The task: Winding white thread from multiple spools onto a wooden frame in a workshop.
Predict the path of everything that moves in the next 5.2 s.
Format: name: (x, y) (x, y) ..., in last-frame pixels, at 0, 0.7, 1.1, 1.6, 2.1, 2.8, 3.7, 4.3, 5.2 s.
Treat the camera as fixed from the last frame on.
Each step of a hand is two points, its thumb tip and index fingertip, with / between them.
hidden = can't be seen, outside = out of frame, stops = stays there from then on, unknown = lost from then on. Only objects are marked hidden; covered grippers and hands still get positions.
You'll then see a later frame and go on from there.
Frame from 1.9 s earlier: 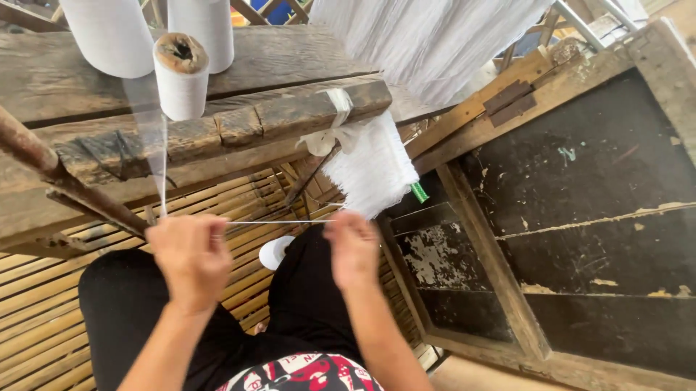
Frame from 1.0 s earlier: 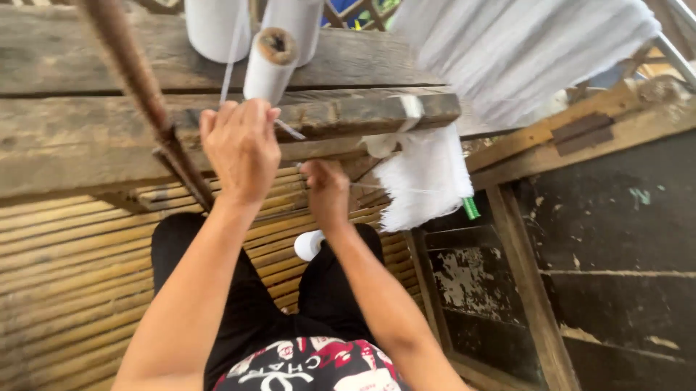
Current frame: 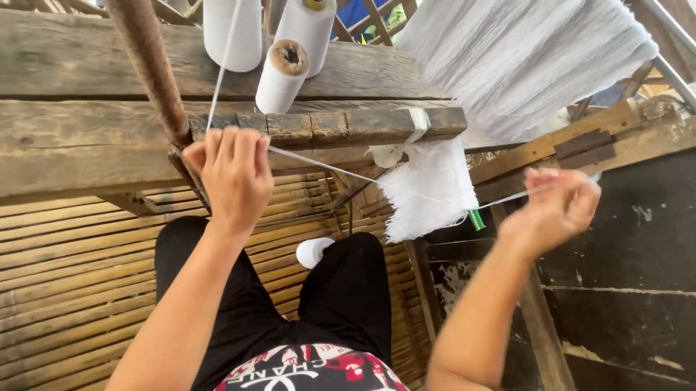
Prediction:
white thread strand: (288, 154) (257, 143) (304, 205) (290, 126) (329, 225) (295, 134) (300, 140) (280, 153) (243, 157)
left hand: (264, 135)/(259, 151) (310, 158)/(306, 172) (274, 189)/(279, 200) (284, 105)/(275, 121) (313, 215)/(314, 226) (295, 115)/(287, 130) (284, 120)/(276, 133) (251, 138)/(246, 146) (307, 163)/(302, 177)
right hand: (565, 172)/(559, 184) (317, 170)/(303, 160) (430, 239)/(438, 244) (325, 169)/(317, 170) (364, 228)/(364, 230) (309, 169)/(304, 170) (331, 173)/(326, 185) (561, 183)/(546, 188) (378, 227)/(372, 224)

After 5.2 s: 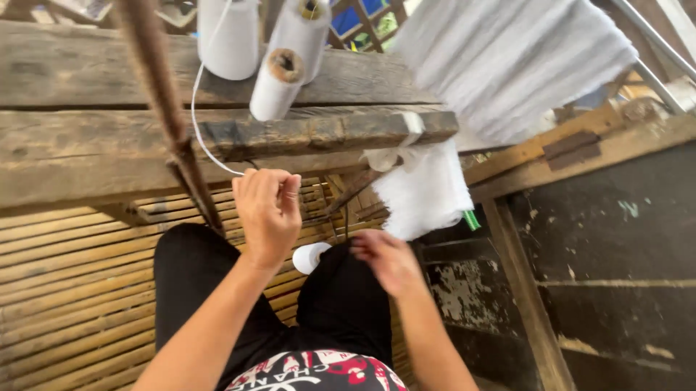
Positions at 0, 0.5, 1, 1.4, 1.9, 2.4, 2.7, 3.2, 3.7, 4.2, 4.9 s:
white thread strand: (231, 171) (294, 207) (291, 147) (298, 136) (259, 159) (273, 164) (278, 139) (329, 231) (300, 145) (291, 223) (302, 176)
left hand: (295, 175)/(290, 189) (336, 231)/(331, 243) (262, 126)/(260, 135) (279, 111)/(268, 125) (310, 178)/(306, 193) (244, 143)/(245, 156) (273, 121)/(265, 135) (303, 223)/(309, 231) (274, 117)/(264, 133) (261, 212)/(261, 222) (294, 155)/(300, 169)
right hand: (368, 234)/(362, 231) (341, 228)/(337, 228) (557, 150)/(561, 153) (335, 162)/(320, 161) (312, 181)/(302, 172) (561, 194)/(553, 197) (316, 173)/(309, 176) (368, 233)/(374, 233) (327, 157)/(317, 157) (420, 248)/(425, 255) (369, 224)/(372, 228)

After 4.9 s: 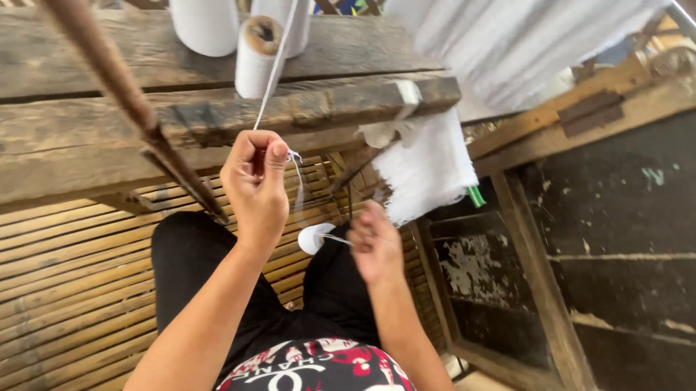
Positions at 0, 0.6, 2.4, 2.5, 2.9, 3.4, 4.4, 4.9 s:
white thread strand: (294, 159) (325, 179) (261, 178) (229, 171) (284, 126) (264, 127) (287, 121) (281, 116)
left hand: (278, 138)/(286, 153) (321, 172)/(326, 186) (114, 202)/(115, 200) (126, 165)/(141, 167) (260, 100)/(250, 117) (254, 110)/(251, 128) (259, 96)/(252, 111) (270, 103)/(260, 120)
right hand: (370, 204)/(373, 208) (333, 191)/(322, 183) (493, 198)/(504, 196) (530, 175)/(548, 174) (324, 143)/(311, 141) (290, 176)/(282, 170) (399, 127)/(372, 126) (303, 162)/(298, 161)

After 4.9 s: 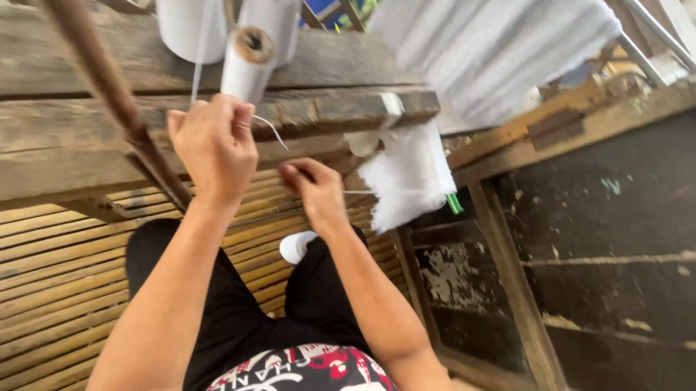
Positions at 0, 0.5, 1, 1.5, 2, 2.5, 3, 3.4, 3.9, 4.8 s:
white thread strand: (268, 125) (309, 216) (282, 133) (265, 155) (247, 132) (209, 126) (265, 169) (256, 120) (286, 210) (300, 219)
left hand: (258, 112)/(247, 128) (276, 211)/(285, 216) (254, 108)/(247, 125) (305, 181)/(302, 195) (214, 112)/(213, 126) (266, 133)/(263, 147) (231, 156)/(227, 168) (249, 107)/(242, 122) (254, 201)/(260, 209) (274, 209)/(274, 217)
right hand: (288, 170)/(283, 169) (392, 219)/(399, 225) (326, 146)/(314, 146) (312, 186)/(311, 185) (524, 155)/(525, 154) (284, 162)/(275, 155) (489, 196)/(490, 196) (299, 163)/(291, 164) (399, 221)/(405, 228) (329, 218)/(334, 220)

